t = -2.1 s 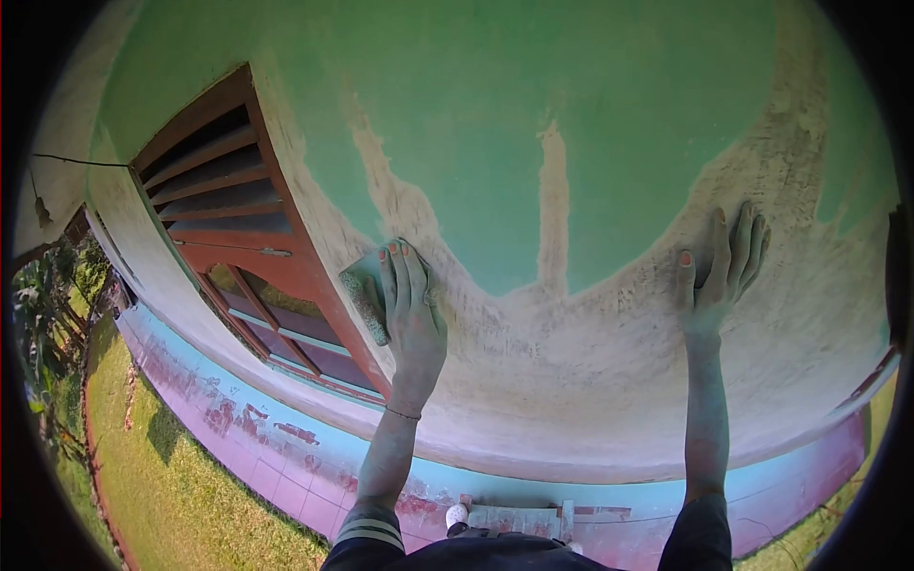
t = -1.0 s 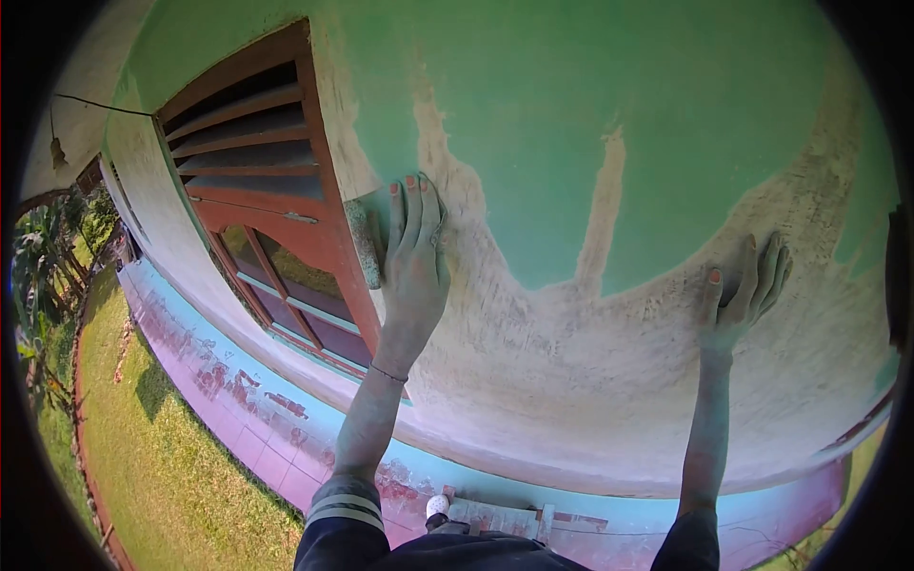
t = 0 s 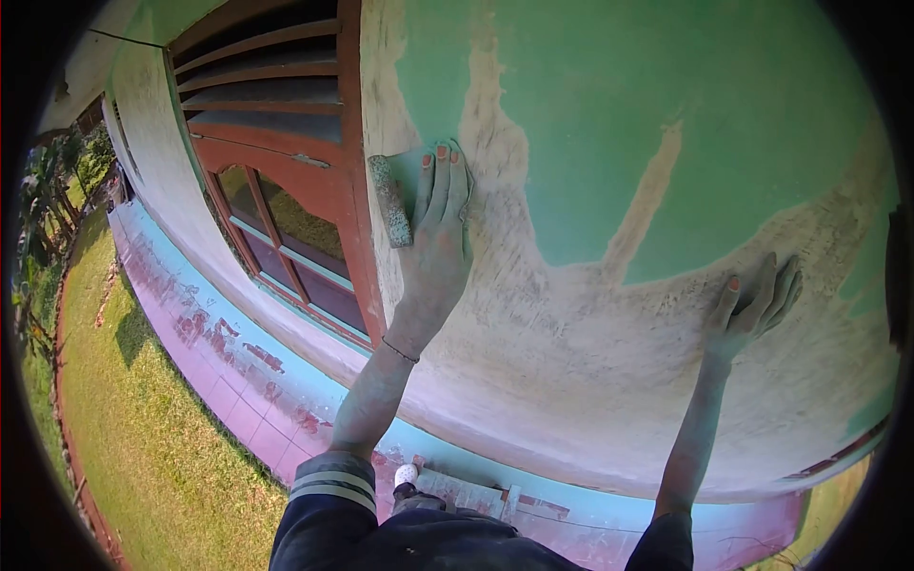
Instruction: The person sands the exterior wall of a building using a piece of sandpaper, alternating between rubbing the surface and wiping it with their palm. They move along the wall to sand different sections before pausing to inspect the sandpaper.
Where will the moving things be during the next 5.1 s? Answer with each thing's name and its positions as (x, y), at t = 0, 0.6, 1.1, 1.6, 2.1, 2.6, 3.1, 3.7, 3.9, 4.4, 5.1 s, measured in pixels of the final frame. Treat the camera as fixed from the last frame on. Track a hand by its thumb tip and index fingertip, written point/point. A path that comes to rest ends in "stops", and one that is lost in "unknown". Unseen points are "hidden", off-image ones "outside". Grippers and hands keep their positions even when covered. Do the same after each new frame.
folded piece of sandpaper: (411, 191) (434, 316) (473, 425) (493, 445) (529, 463) (557, 499) (552, 498) (592, 506) (743, 451) (843, 353) (848, 349)
left hand: (458, 211)/(456, 154) (466, 335)/(464, 299) (465, 415)/(477, 414) (484, 436)/(490, 436) (527, 454)/(528, 456) (558, 489)/(559, 494) (546, 493)/(552, 482) (703, 363)/(730, 331) (782, 254)/(795, 221) (818, 229)/(832, 172) (818, 229)/(835, 174)

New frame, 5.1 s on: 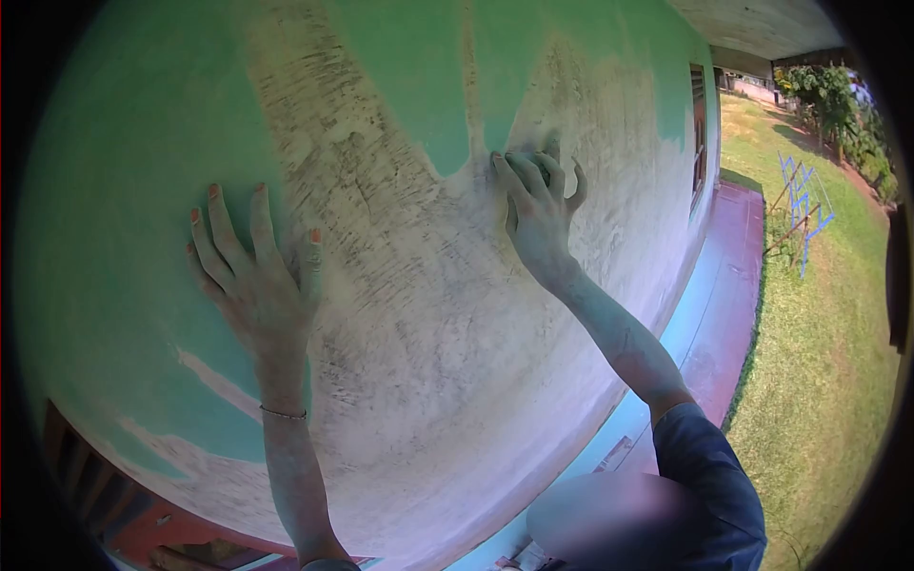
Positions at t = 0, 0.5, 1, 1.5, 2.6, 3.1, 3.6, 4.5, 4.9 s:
folded piece of sandpaper: (531, 166) (533, 153) (568, 149) (537, 136) (522, 150) (560, 127) (517, 153) (524, 147) (572, 132)
right hand: (518, 189)/(500, 156) (510, 185)/(499, 150) (526, 157)/(523, 126) (524, 161)/(517, 130) (488, 189)/(478, 162) (531, 144)/(528, 119) (501, 188)/(488, 161) (498, 190)/(483, 161) (536, 141)/(535, 113)

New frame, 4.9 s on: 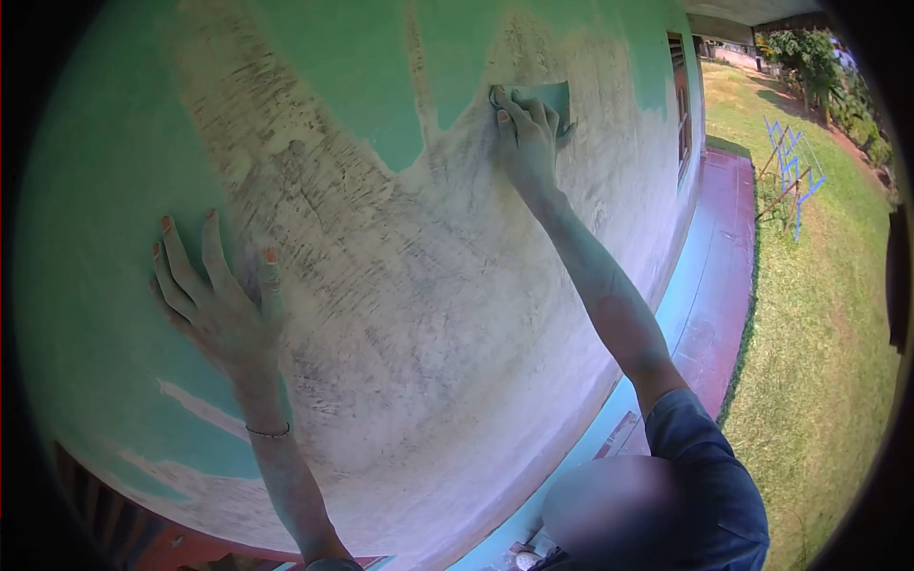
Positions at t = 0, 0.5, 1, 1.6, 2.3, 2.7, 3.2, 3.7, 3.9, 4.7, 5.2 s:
folded piece of sandpaper: (538, 108) (488, 112) (492, 123) (475, 127) (490, 104) (528, 109) (516, 97) (465, 129) (493, 112) (512, 97) (491, 108)
right hand: (500, 122)/(496, 92) (470, 152)/(459, 122) (462, 144)/(450, 117) (456, 148)/(440, 118) (472, 131)/(464, 104) (472, 124)/(465, 100) (476, 126)/(470, 100) (443, 172)/(423, 149) (457, 142)/(439, 116) (478, 124)/(469, 96) (464, 149)/(449, 119)

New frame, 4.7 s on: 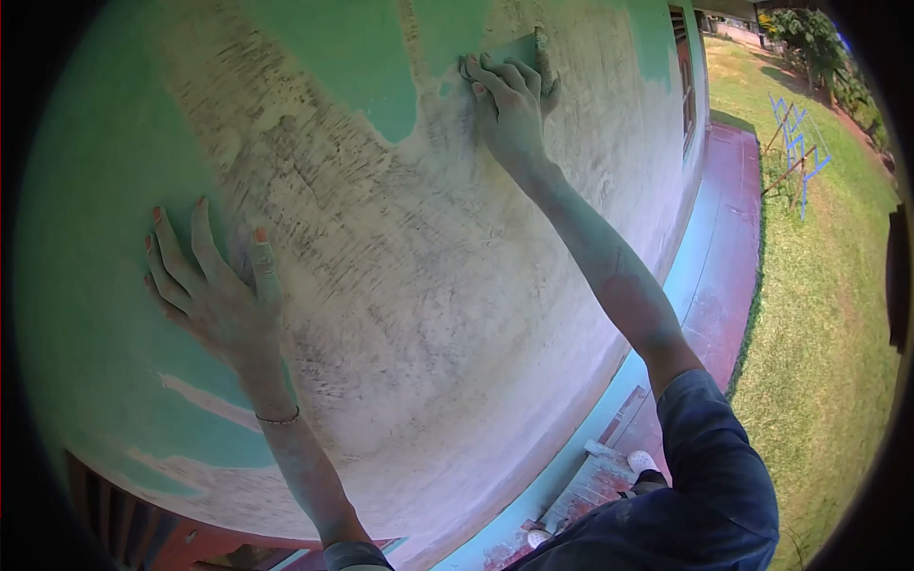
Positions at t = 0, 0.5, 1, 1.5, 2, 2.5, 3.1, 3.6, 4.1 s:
folded piece of sandpaper: (511, 63) (490, 74) (455, 122) (465, 103) (519, 71) (563, 332) (548, 422) (527, 215) (447, 131)
left hand: (257, 225)/(200, 196) (256, 225)/(197, 197) (254, 225)/(196, 199) (254, 226)/(197, 199) (254, 227)/(196, 200) (277, 306)/(237, 276) (534, 428)/(517, 419) (334, 394)/(304, 364) (149, 187)/(103, 166)
right hand: (477, 92)/(467, 64) (463, 117)/(447, 87) (437, 169)/(415, 144) (440, 156)/(418, 131) (479, 91)/(467, 61) (587, 305)/(552, 303) (571, 410)/(526, 403) (521, 220)/(513, 204) (419, 167)/(380, 141)

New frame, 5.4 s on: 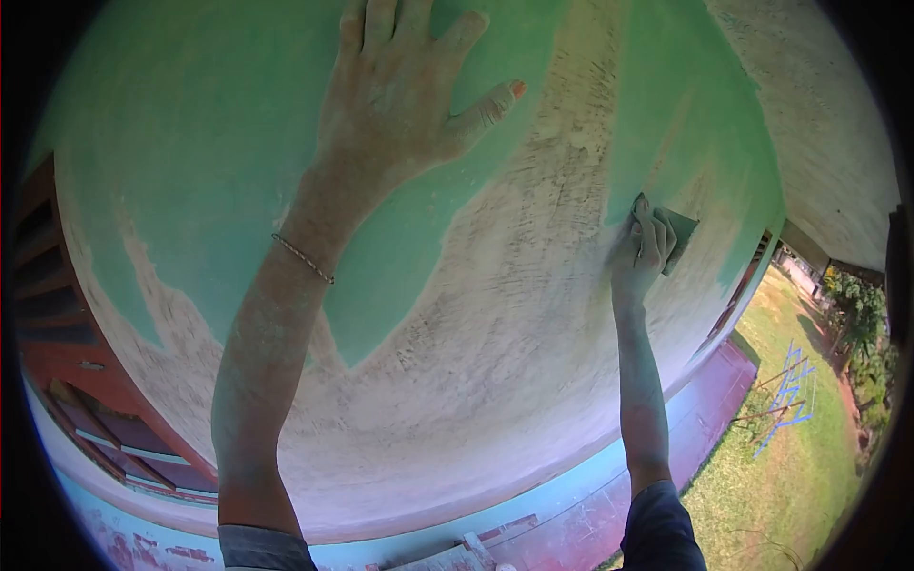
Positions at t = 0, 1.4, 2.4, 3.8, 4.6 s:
folded piece of sandpaper: (667, 236) (660, 244) (670, 230) (666, 221) (683, 225)
left hand: (502, 84)/(459, 22) (506, 81)/(478, 21) (508, 80)/(470, 18) (502, 75)/(472, 17) (486, 64)/(463, 11)
right hand: (629, 229)/(637, 203) (621, 246)/(619, 220) (636, 240)/(637, 212) (631, 232)/(630, 201) (650, 228)/(662, 195)

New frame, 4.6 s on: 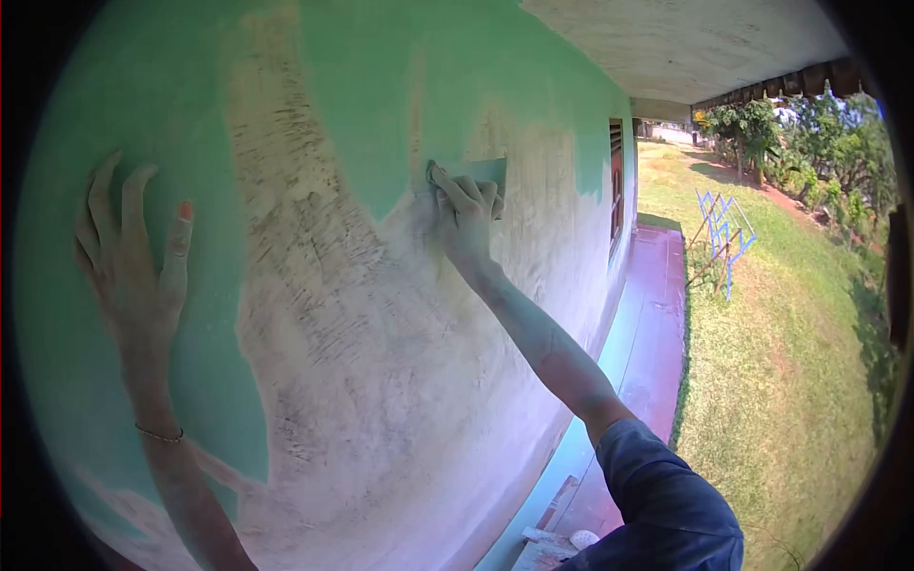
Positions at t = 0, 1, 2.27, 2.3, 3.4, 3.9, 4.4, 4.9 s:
folded piece of sandpaper: (476, 183) (546, 417) (304, 263) (300, 225) (282, 155) (290, 201) (277, 196) (279, 170)
left hand: (174, 203)/(141, 170) (375, 376)/(352, 319) (178, 248)/(147, 177) (177, 249)/(147, 177) (170, 267)/(141, 193) (164, 290)/(131, 215) (160, 307)/(122, 232) (163, 316)/(122, 241)
right hand: (445, 206)/(437, 170) (545, 416)/(536, 408) (239, 282)/(238, 220) (232, 258)/(234, 194) (210, 179)/(217, 122) (226, 234)/(231, 172) (219, 226)/(219, 165) (211, 197)/(218, 138)

